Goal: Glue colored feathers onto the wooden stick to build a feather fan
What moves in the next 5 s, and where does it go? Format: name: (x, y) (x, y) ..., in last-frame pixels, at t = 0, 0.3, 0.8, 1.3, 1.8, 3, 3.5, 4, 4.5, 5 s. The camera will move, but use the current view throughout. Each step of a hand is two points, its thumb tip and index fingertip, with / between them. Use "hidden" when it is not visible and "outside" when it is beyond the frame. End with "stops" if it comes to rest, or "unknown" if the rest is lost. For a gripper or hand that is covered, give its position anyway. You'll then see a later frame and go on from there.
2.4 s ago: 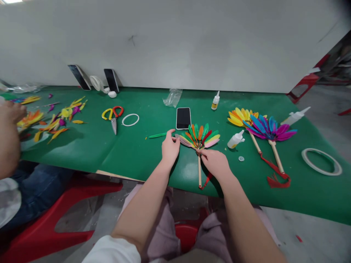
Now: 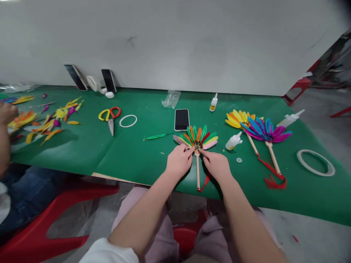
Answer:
left hand: (191, 153)/(194, 147) (193, 157)/(195, 151) (194, 157)/(196, 151) (194, 155)/(197, 148) (194, 154)/(197, 148) (191, 153)/(195, 144) (192, 153)/(196, 145) (191, 153)/(195, 148) (176, 139)/(174, 136) (179, 138)/(177, 136)

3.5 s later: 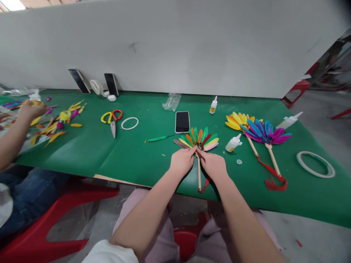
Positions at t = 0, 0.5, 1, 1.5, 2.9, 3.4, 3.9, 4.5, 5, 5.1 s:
left hand: (192, 155)/(196, 147) (192, 155)/(196, 150) (177, 141)/(175, 138) (179, 141)/(178, 138) stops
right hand: (200, 155)/(197, 149) (202, 156)/(198, 151) (200, 158)/(196, 155) stops

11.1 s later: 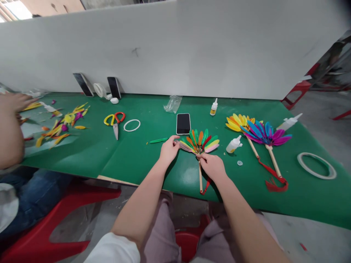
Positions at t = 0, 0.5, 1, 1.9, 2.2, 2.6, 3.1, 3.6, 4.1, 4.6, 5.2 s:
multicolored feather fan with wooden handle: (199, 149) (199, 149) (199, 149) (199, 150) (198, 152) (196, 147) (197, 114) (196, 122) (201, 122) stops
single green feather: (159, 140) (159, 140) (159, 140) (159, 140) (159, 140) (159, 140) (159, 140) (159, 140) (159, 140) (165, 139) (174, 139)
left hand: (179, 143)/(180, 138) (178, 143)/(180, 139) (178, 143)/(180, 138) (179, 142)/(180, 138) (178, 142)/(178, 138) (170, 139)/(171, 135) (171, 139)/(172, 134) (177, 141)/(177, 136) (177, 141)/(178, 137) (159, 141)/(159, 138) (161, 140)/(163, 138)
right hand: (202, 158)/(196, 157) (202, 158)/(197, 157) (202, 158)/(197, 157) (198, 161)/(205, 165) (195, 171)/(203, 174) (198, 169)/(203, 174) (201, 146)/(199, 150) (200, 148)/(195, 152) stops

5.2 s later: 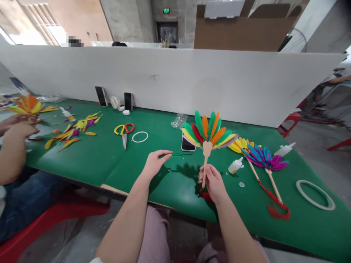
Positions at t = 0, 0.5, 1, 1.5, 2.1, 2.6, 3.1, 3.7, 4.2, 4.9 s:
multicolored feather fan with wooden handle: (207, 141) (205, 141) (203, 142) (202, 142) (201, 142) (201, 143) (193, 151) (189, 163) stops
single green feather: (180, 154) (186, 150) (185, 145) (186, 147) (185, 147) (180, 147) (157, 148) (185, 144) hidden hidden
left hand: (170, 154)/(172, 152) (178, 150)/(176, 137) (177, 141)/(168, 127) (179, 143)/(171, 129) (179, 141)/(169, 129) (174, 142)/(165, 130) (152, 147)/(147, 139) (187, 147)/(190, 137) (200, 149)/(209, 144) (206, 152)/(216, 149)
right hand: (207, 166)/(201, 170) (206, 166)/(200, 170) (204, 167)/(199, 170) (204, 167)/(198, 171) (203, 167)/(198, 171) (202, 168)/(197, 171) (198, 172)/(199, 177) (194, 179)/(199, 185) (198, 172)/(199, 179) (197, 173)/(195, 174)

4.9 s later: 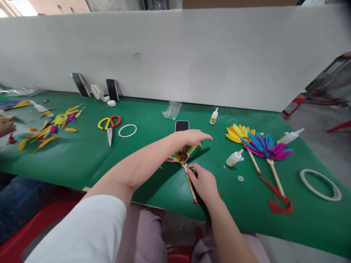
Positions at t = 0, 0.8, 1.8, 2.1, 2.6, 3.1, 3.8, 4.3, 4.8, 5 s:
left hand: (201, 145)/(212, 141) (201, 146)/(208, 144) (168, 174)/(172, 170) (177, 176)/(180, 169) (180, 178)/(183, 171) stops
right hand: (190, 169)/(189, 170) (187, 172)/(185, 163) (191, 169)/(188, 160) (193, 171)/(187, 161) (188, 172)/(185, 163) stops

